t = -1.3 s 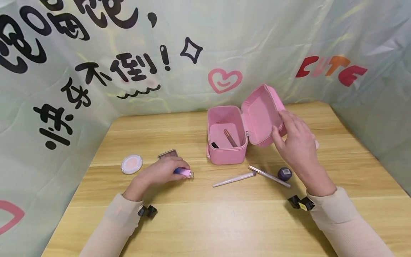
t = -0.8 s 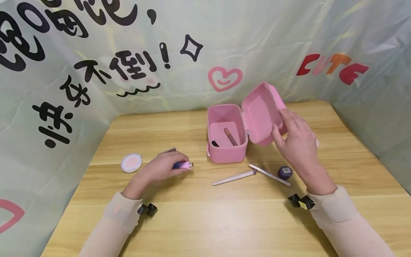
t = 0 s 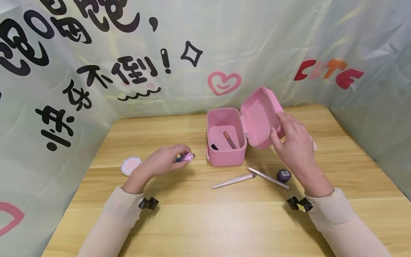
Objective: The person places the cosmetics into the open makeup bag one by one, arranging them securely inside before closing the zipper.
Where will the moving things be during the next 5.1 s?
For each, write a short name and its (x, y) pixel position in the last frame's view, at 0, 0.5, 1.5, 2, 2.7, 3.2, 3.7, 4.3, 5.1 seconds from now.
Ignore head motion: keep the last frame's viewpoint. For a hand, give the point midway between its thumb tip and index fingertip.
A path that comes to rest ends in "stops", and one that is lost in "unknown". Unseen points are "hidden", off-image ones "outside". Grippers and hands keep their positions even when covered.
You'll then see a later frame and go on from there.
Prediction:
pink and blue cosmetic tube: (186, 157) (197, 140) (224, 137) (224, 142) (226, 146) stops
left hand: (193, 159) (205, 141) (231, 139) (232, 146) (231, 144) (225, 142) (213, 143) (201, 150) (187, 156)

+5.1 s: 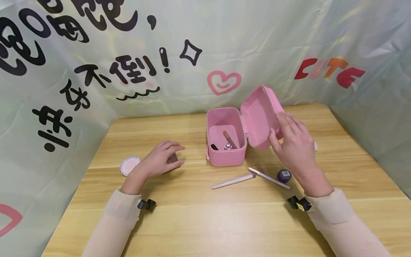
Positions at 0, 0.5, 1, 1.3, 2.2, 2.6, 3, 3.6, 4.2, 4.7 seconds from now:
eyeshadow palette: (171, 160) (171, 160) (171, 161) (170, 162) (168, 159) (174, 149) (182, 141) (197, 131) (213, 127) (223, 128)
left hand: (187, 156) (183, 158) (180, 161) (179, 162) (177, 158) (181, 149) (190, 141) (205, 130) (221, 125) (231, 126)

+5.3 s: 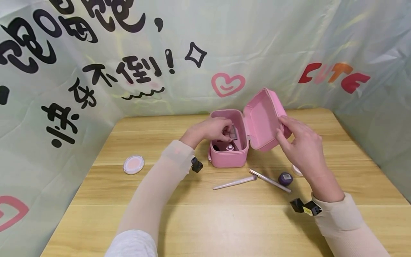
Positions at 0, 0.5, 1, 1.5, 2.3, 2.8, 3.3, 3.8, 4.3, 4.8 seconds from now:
eyeshadow palette: (229, 133) (224, 140) stops
left hand: (232, 137) (230, 142) (232, 138) (230, 130) (209, 136) (195, 141) (182, 146) (163, 149) (147, 156) (144, 161)

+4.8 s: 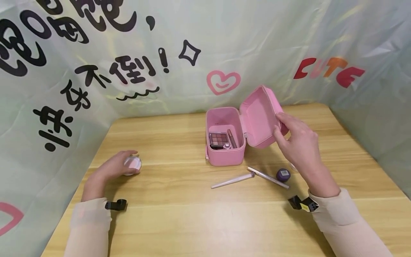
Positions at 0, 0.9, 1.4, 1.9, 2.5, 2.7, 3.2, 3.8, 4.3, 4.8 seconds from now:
round lilac and pink compact: (132, 165) (133, 162) (133, 162) (134, 157) (136, 154) (137, 153) (142, 152) (152, 144) (167, 136) (187, 130)
left hand: (141, 162) (142, 160) (142, 161) (142, 155) (144, 152) (145, 151) (150, 151) (161, 143) (177, 136) (196, 129)

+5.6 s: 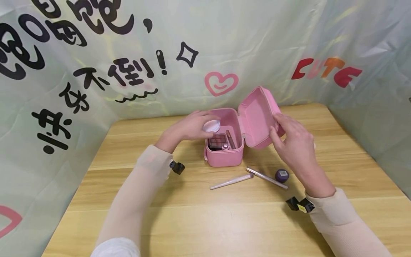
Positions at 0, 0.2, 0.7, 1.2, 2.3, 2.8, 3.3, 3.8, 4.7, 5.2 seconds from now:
round lilac and pink compact: (211, 126) (216, 125) (222, 129) (225, 133) (220, 130) stops
left hand: (220, 126) (225, 126) (231, 130) (231, 136) (221, 129) (214, 136) (213, 144) stops

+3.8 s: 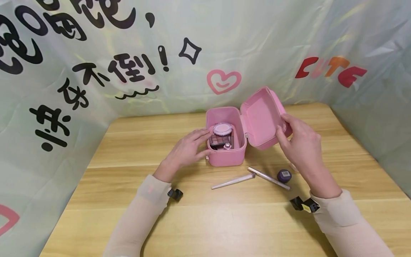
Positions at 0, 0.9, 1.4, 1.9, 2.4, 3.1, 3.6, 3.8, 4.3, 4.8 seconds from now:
right hand: (286, 121) (286, 121) (284, 120) (274, 128) (250, 153) (239, 169) (235, 179) (235, 181) (235, 183) (235, 179)

